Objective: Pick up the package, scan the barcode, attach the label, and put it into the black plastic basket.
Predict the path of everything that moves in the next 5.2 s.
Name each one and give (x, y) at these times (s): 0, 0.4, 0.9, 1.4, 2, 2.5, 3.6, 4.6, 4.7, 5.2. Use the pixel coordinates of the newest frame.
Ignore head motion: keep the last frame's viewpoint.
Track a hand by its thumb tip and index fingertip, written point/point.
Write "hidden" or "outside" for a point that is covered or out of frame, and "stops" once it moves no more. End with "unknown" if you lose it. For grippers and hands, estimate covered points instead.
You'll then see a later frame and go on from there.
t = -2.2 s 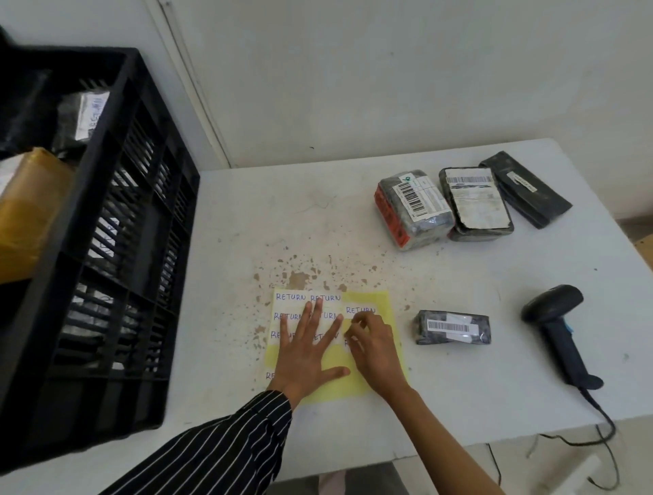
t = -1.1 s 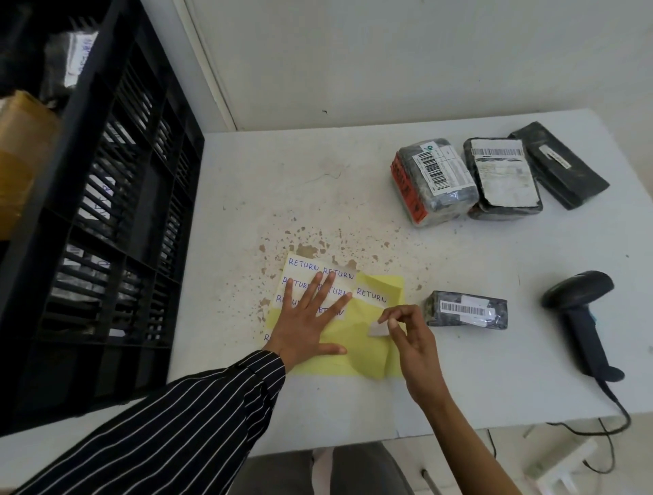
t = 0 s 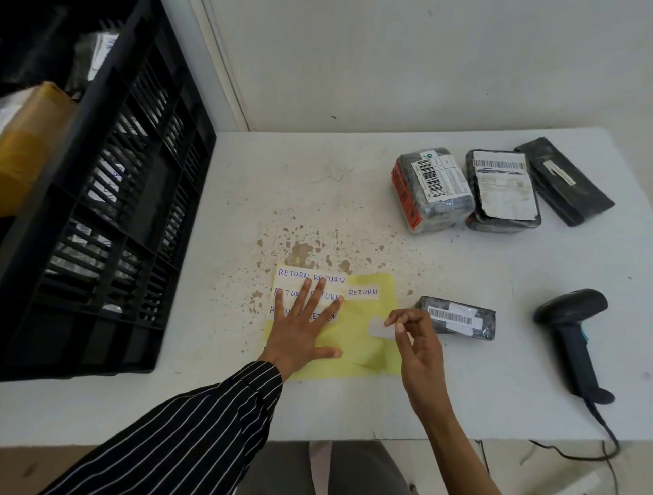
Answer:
small dark wrapped package: (457, 318) (457, 318) (457, 318) (457, 318) (457, 318) (457, 318) (451, 321) (457, 323) (461, 327) (462, 304)
yellow label backing sheet: (331, 325) (332, 324) (334, 326) (340, 313) stops
white RETURN label: (382, 329) (390, 324) (391, 319) (403, 322) (419, 326) (458, 349) (465, 318) (465, 322) (465, 325) (465, 303)
left hand: (344, 343)/(333, 296) (354, 355)/(339, 290) (355, 346)/(327, 300) (350, 349)/(335, 295) (419, 324)/(424, 327) (452, 343)/(463, 333) (456, 311)/(451, 317) (451, 327)/(443, 309) (450, 321)/(445, 310) (439, 282)/(437, 280)
right hand: (395, 324)/(393, 326) (386, 323)/(397, 314) (404, 315)/(426, 286) (437, 290)/(464, 266) (407, 340)/(422, 310) (466, 350)/(472, 345) (479, 317)/(482, 307) (486, 330)/(496, 312) (486, 322)/(504, 310) (495, 300)/(490, 297)

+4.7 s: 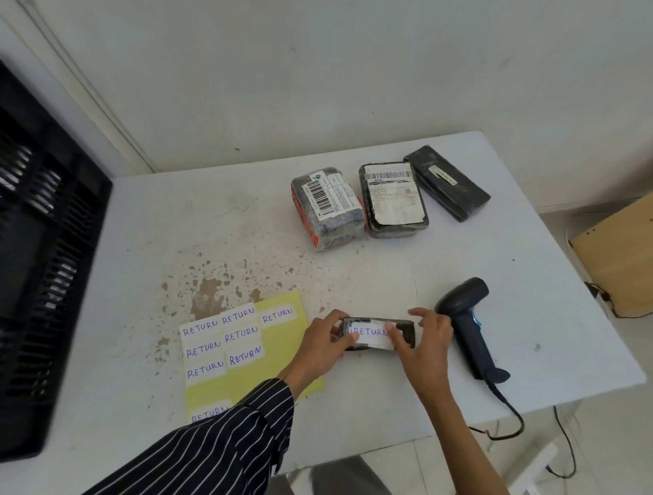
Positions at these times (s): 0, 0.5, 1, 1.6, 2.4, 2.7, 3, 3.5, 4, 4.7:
small dark wrapped package: (375, 334) (361, 314) (133, 246) outside outside outside outside hidden hidden hidden
gray package with red tape: (328, 208) (328, 208) (328, 208) (328, 208) (328, 208) (328, 208) (328, 208) (328, 207) (329, 220) (347, 249)
white RETURN label: (370, 333) (355, 313) (118, 239) outside outside outside outside hidden hidden hidden
left hand: (356, 331)/(353, 321) (328, 298)/(330, 295) (101, 257)/(58, 231) outside outside outside (99, 162)/(108, 169) (291, 192)/(282, 176) (307, 193)/(297, 190) (336, 258)/(318, 250)
right hand: (389, 326)/(404, 311) (382, 305)/(379, 302) (182, 229)/(177, 231) outside outside outside (176, 237)/(171, 237) (327, 216)/(356, 222) (341, 224)/(360, 224) (348, 279)/(353, 276)

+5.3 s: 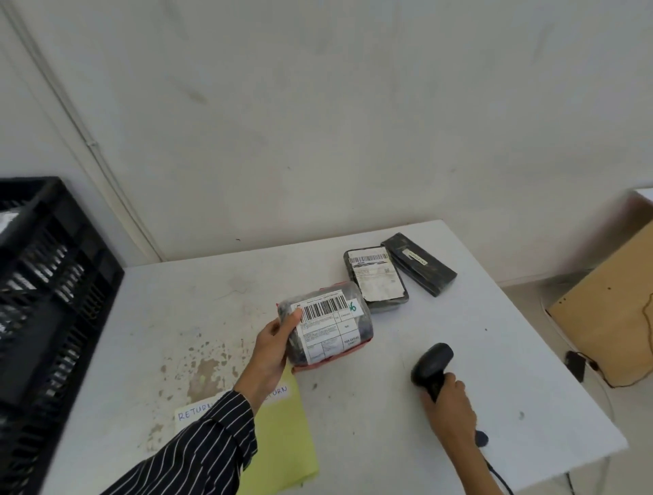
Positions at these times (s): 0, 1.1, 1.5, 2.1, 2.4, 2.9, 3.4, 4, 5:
gray package with red tape: (326, 325) (285, 291) (287, 296) (259, 325) stops
black handheld barcode scanner: (437, 382) (326, 340) (326, 340) (400, 380) stops
yellow label backing sheet: (261, 437) (261, 437) (261, 437) (261, 437) (261, 437) (245, 437) (244, 442) (240, 443) (218, 422)
white RETURN label: (241, 439) (241, 439) (241, 439) (241, 439) (241, 439) (241, 439) (241, 439) (224, 447) (238, 335)
left hand: (299, 313)/(304, 315) (259, 279)/(257, 274) (260, 283)/(262, 281) (228, 303)/(239, 319) (213, 320)/(204, 326) (231, 454)/(233, 414) (234, 467)/(251, 405) (231, 470)/(249, 396) (234, 329)/(229, 329)
right hand: (424, 388)/(439, 386) (303, 348)/(311, 358) (302, 348)/(312, 357) (392, 407)/(406, 392) (364, 394)/(394, 375) (247, 443)/(261, 427) (252, 431)/(253, 427) (237, 449)/(230, 448) (249, 327)/(251, 329)

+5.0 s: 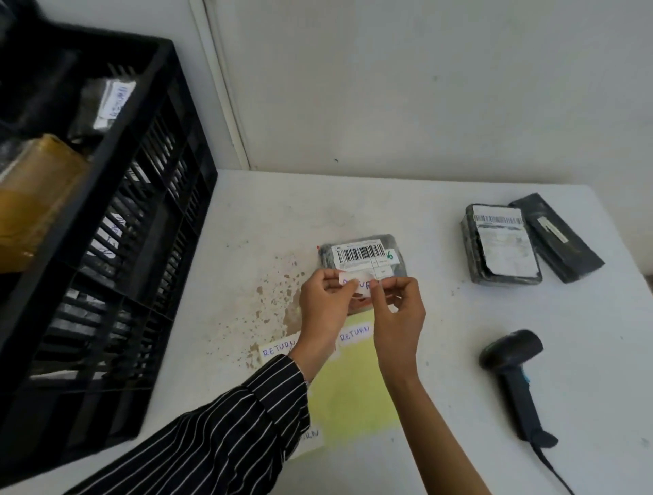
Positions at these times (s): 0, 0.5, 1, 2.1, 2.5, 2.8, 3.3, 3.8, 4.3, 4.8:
gray package with red tape: (362, 267) (362, 267) (360, 269) (332, 247) (31, 185) outside outside outside outside outside
white RETURN label: (359, 285) (362, 273) (361, 274) (326, 258) (38, 207) outside outside outside (40, 395) hidden
left hand: (355, 277)/(348, 274) (342, 268)/(342, 258) (354, 256)/(328, 255) (296, 252)/(260, 205) outside outside outside outside outside outside/(28, 310)
right hand: (376, 281)/(381, 285) (376, 264)/(383, 267) (369, 255)/(393, 241) (370, 244)/(376, 225) (127, 161)/(175, 96) outside outside outside outside (193, 281)/(192, 280)

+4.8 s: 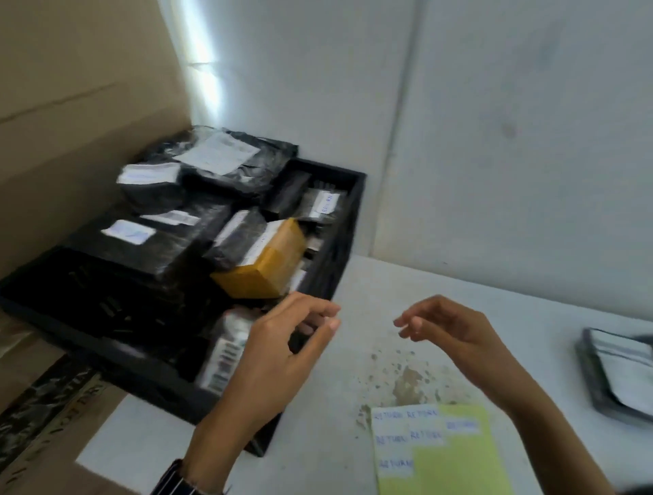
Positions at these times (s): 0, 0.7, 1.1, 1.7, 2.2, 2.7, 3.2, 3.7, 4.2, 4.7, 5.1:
black package with large white shipping label: (620, 373) (620, 373) (638, 382) (582, 370) (551, 374) (543, 366) (546, 373) (551, 373) (539, 363) stops
left hand: (339, 320)/(343, 310) (633, 412)/(590, 384) (636, 395)/(612, 389) (575, 390)/(563, 387) (543, 393)/(530, 387) (534, 386)/(522, 380) (536, 393)/(525, 385) (540, 392)/(528, 383) (528, 381)/(513, 370) stops
right hand: (411, 321)/(404, 322) outside outside outside outside outside outside outside outside stops

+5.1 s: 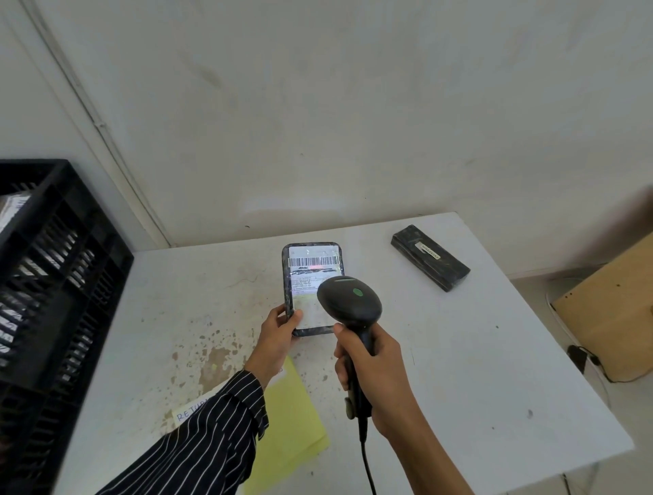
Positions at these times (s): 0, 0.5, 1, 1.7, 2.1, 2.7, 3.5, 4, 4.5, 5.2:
black package with large white shipping label: (313, 289) (315, 288) (262, 294) (232, 311) stops
black handheld barcode scanner: (357, 327) (355, 325) (388, 365) (390, 376) stops
yellow label backing sheet: (261, 425) (261, 425) (261, 425) (261, 425) (265, 409) (269, 406) stops
white RETURN label: hidden hidden (204, 485) (204, 485) (204, 485) (204, 485) (204, 485) (218, 471) (217, 475) (206, 458)
left hand: (300, 310)/(295, 304) (299, 311)/(294, 306) (252, 309)/(257, 325) (207, 400)/(206, 389) (243, 468)/(237, 419) (254, 457)/(257, 407) (263, 472)/(268, 415) (262, 479)/(267, 414) (263, 494)/(268, 417) (261, 490)/(272, 418)
right hand: (334, 327)/(338, 341) (334, 324)/(337, 339) (382, 380)/(392, 373) (302, 414)/(303, 390) (293, 412)/(286, 392) (282, 448)/(280, 440) (279, 440)/(274, 432) (284, 446)/(281, 448) (294, 461)/(279, 459) (303, 435)/(301, 437)

